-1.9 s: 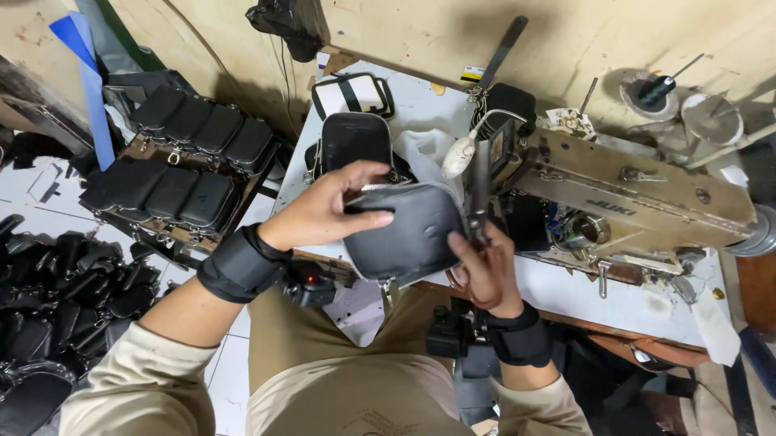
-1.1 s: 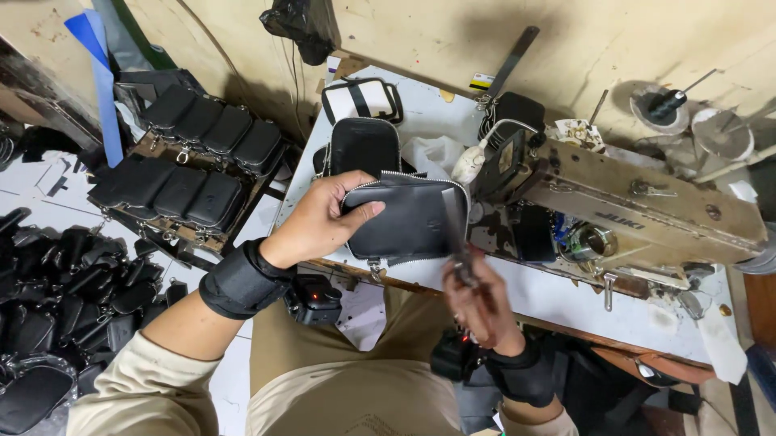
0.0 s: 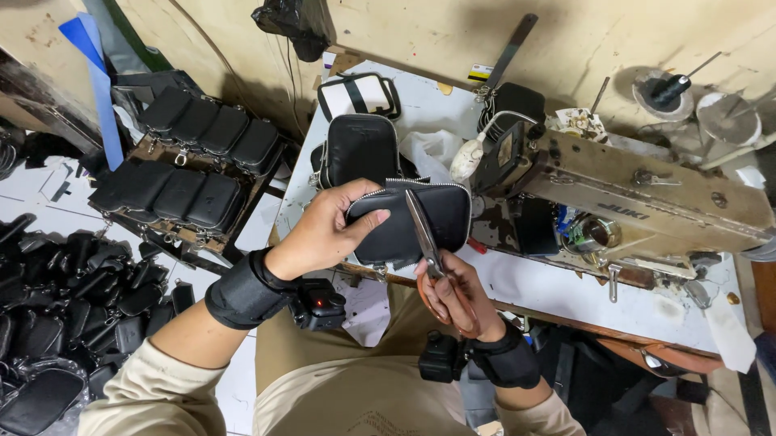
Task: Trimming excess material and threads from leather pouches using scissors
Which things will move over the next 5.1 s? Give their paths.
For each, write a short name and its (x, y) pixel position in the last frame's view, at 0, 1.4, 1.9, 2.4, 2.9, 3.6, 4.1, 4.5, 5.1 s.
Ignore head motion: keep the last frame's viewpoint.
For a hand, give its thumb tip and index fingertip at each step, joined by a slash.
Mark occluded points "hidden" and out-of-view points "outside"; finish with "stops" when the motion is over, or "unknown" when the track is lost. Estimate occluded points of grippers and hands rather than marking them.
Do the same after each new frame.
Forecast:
scissors with orange-brown handles: (435, 266) (472, 244) (452, 228) (463, 222) (432, 219) (439, 233) (431, 243) (431, 230) (430, 227)
black zippered pouch panel with white backing: (409, 224) (386, 217) (400, 213) (401, 201) (396, 220) (392, 213) (389, 219) (390, 218) (381, 219)
left hand: (382, 215)/(393, 203) (355, 204)/(358, 195) (413, 275)/(394, 185) (389, 221)/(400, 201) (396, 222)/(401, 218) (368, 224)/(394, 215) (360, 224)/(390, 214) (361, 227)/(392, 220) (366, 236)/(396, 229)
right hand: (439, 274)/(412, 271) (444, 248)/(461, 226) (419, 233)/(428, 232) (432, 227)/(435, 221) (402, 225)/(411, 218) (413, 237)/(414, 246) (404, 248)/(399, 252) (402, 241)/(401, 234) (400, 237)/(400, 236)

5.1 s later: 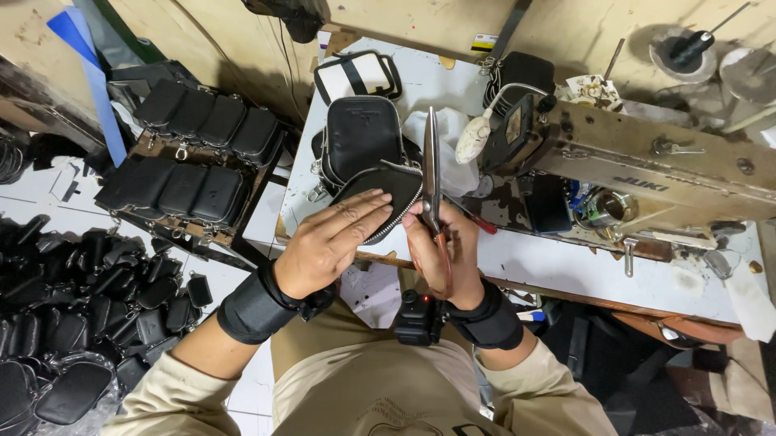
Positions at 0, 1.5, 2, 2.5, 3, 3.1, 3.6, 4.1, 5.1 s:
scissors with orange-brown handles: (432, 206) (425, 223) (419, 266) (470, 284) (443, 228) (447, 223) (441, 221) (445, 224) (453, 217)
black zippered pouch panel with white backing: (378, 202) (379, 198) (367, 198) (355, 196) (368, 214) (368, 217) (375, 223) stops
left hand: (363, 222)/(394, 213) (347, 213)/(380, 203) (349, 208)/(358, 202) (340, 194)/(348, 187) (353, 204)/(361, 197) (356, 205)/(363, 196) (370, 202)/(376, 198) (371, 202)/(377, 198) (364, 212)/(377, 200)
right hand: (401, 219)/(401, 218) (401, 231)/(403, 223) (415, 281)/(396, 272) (468, 334)/(431, 276) (424, 239)/(450, 216) (425, 230)/(454, 207) (426, 229)/(446, 201) (426, 234)/(448, 205) (464, 223)/(458, 200)

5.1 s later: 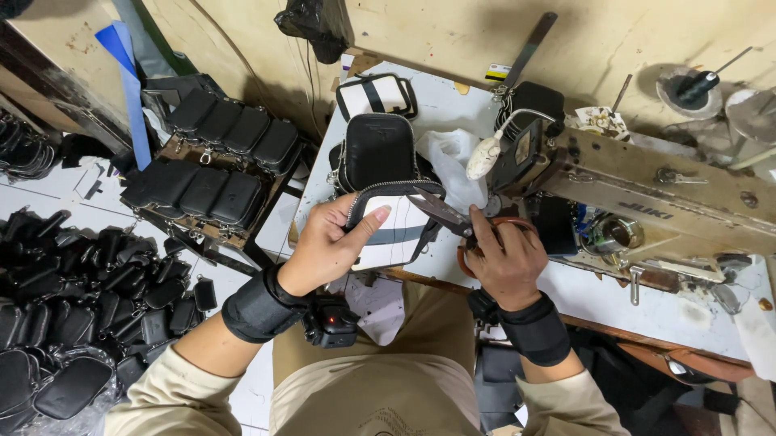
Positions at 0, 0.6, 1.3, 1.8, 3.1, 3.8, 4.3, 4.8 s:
scissors with orange-brown handles: (466, 226) (458, 232) (471, 240) (455, 237) (507, 228) (524, 226) (498, 238) (476, 267)
black zippered pouch panel with white backing: (393, 225) (396, 230) (396, 232) (396, 233) (427, 232) (422, 228) (407, 214) (401, 200)
left hand: (385, 213)/(397, 203) (395, 209)/(400, 212) (388, 218)/(400, 211) (391, 221)/(402, 213) (388, 239)/(390, 214) (385, 231)/(391, 237) (363, 216)/(369, 207) (351, 208)/(349, 182)
right hand: (476, 233)/(471, 211) (472, 239)/(462, 215) (479, 234)/(469, 220) (469, 240)/(460, 219) (478, 223)/(476, 231) (492, 239)/(514, 223) (476, 246)/(474, 240) (462, 276)/(457, 261)

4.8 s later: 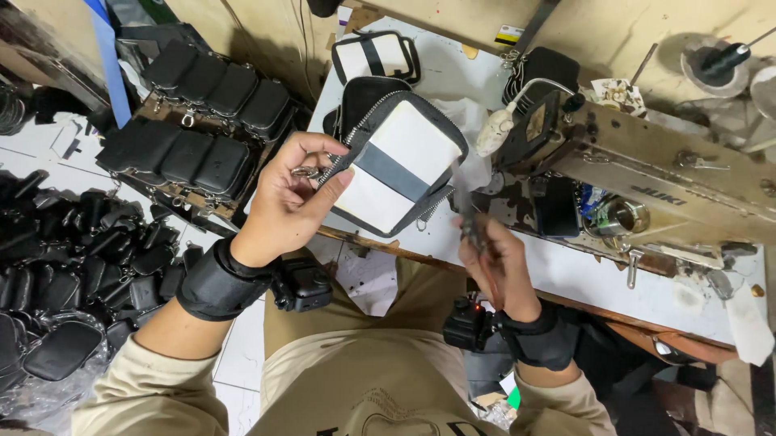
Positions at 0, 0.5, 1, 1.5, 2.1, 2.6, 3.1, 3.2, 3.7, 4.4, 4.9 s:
scissors with orange-brown handles: (473, 236) (436, 233) (474, 251) (470, 281) (475, 264) (462, 191) (478, 178) (476, 180) (529, 181) (533, 186) (521, 181)
black zippered pouch panel with white backing: (394, 166) (387, 168) (397, 179) (401, 182) (388, 180) (370, 197) (383, 184) (379, 188) outside (396, 8) (397, 12)
left hand: (341, 175)/(338, 147) (335, 166)/(331, 145) (342, 173)/(332, 150) (350, 177)/(343, 155) (338, 176)/(334, 145) (372, 248)/(381, 241) (352, 220)/(321, 136) (351, 197)/(354, 179) (304, 12)/outside (337, 56)/(369, 28) (380, 122)/(353, 128)
right hand: (458, 245)/(453, 230) (409, 230)/(414, 225) (456, 273)/(452, 231) (480, 301)/(447, 288) (466, 282)/(455, 271) (444, 189)/(430, 172) (444, 193)/(456, 169) (439, 196)/(451, 174) (495, 190)/(499, 186) (503, 195)/(509, 188) (500, 195)/(502, 181)

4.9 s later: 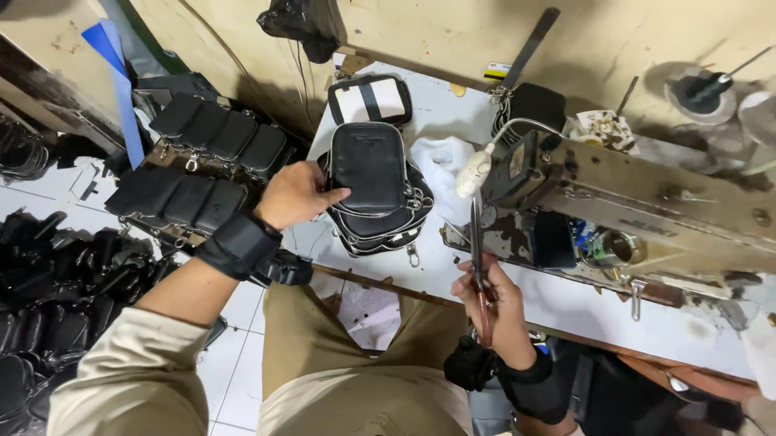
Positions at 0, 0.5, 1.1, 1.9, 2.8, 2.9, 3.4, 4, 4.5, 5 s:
scissors with orange-brown handles: (479, 272) (475, 278) (434, 302) (419, 291) (385, 275) (395, 276) (479, 263) (467, 270) (462, 273) (459, 269)
black zippered pouch panel with white backing: (367, 167) (368, 165) (384, 205) (398, 251) (403, 235) (402, 227) (393, 249) (390, 256) (387, 260) (385, 275)
left hand: (347, 193)/(319, 197) (341, 186)/(331, 185) (339, 181)/(327, 189) (351, 214)/(349, 210) (369, 214)/(363, 211) (369, 213)/(364, 212) (362, 227)/(358, 191) (388, 231)/(380, 211) (369, 232)/(374, 219) (371, 249)/(369, 261)
right hand: (458, 284)/(461, 269) (453, 288)/(460, 274) (441, 327)/(410, 310) (434, 311)/(392, 300) (372, 279)/(395, 261) (402, 277)/(401, 265) (452, 267)/(453, 268) (441, 274)/(440, 280) (434, 274)/(438, 290) (438, 269)/(443, 280)

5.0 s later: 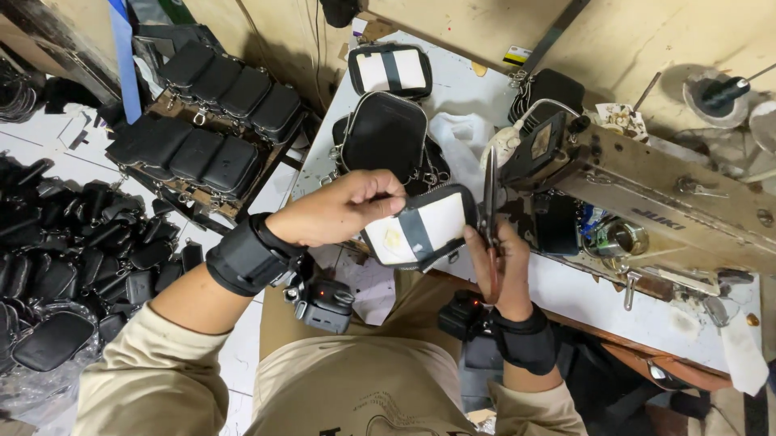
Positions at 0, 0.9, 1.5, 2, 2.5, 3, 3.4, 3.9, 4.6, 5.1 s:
scissors with orange-brown handles: (489, 228) (497, 255) (437, 266) (441, 259) (468, 240) (494, 231) (496, 264) (493, 258) (483, 250) (469, 254)
black zippered pouch panel with white backing: (418, 228) (393, 215) (395, 224) (392, 224) (388, 264) (346, 97) (368, 30) (395, 37) (422, 61) (422, 61)
black zippered pouch panel with white backing: (384, 133) (384, 133) (384, 133) (384, 133) (384, 133) (384, 133) (384, 133) (384, 133) (419, 111) (568, 222)
left hand: (403, 204)/(400, 217) (396, 175)/(401, 179) (401, 176)/(403, 180) (395, 175)/(399, 176) (394, 213)/(395, 215) (331, 110)/(313, 108) (339, 27)/(334, 31) (351, 61)/(328, 68) (353, 137)/(348, 132) (394, 163)/(398, 161)
right hand: (468, 228)/(473, 239) (475, 267)/(467, 258) (443, 281)/(413, 279) (430, 276)/(422, 268) (442, 253)/(444, 260) (467, 238)/(464, 232) (474, 267)/(474, 266) (473, 259)/(474, 257) (463, 255)/(463, 247) (466, 259)/(442, 259)

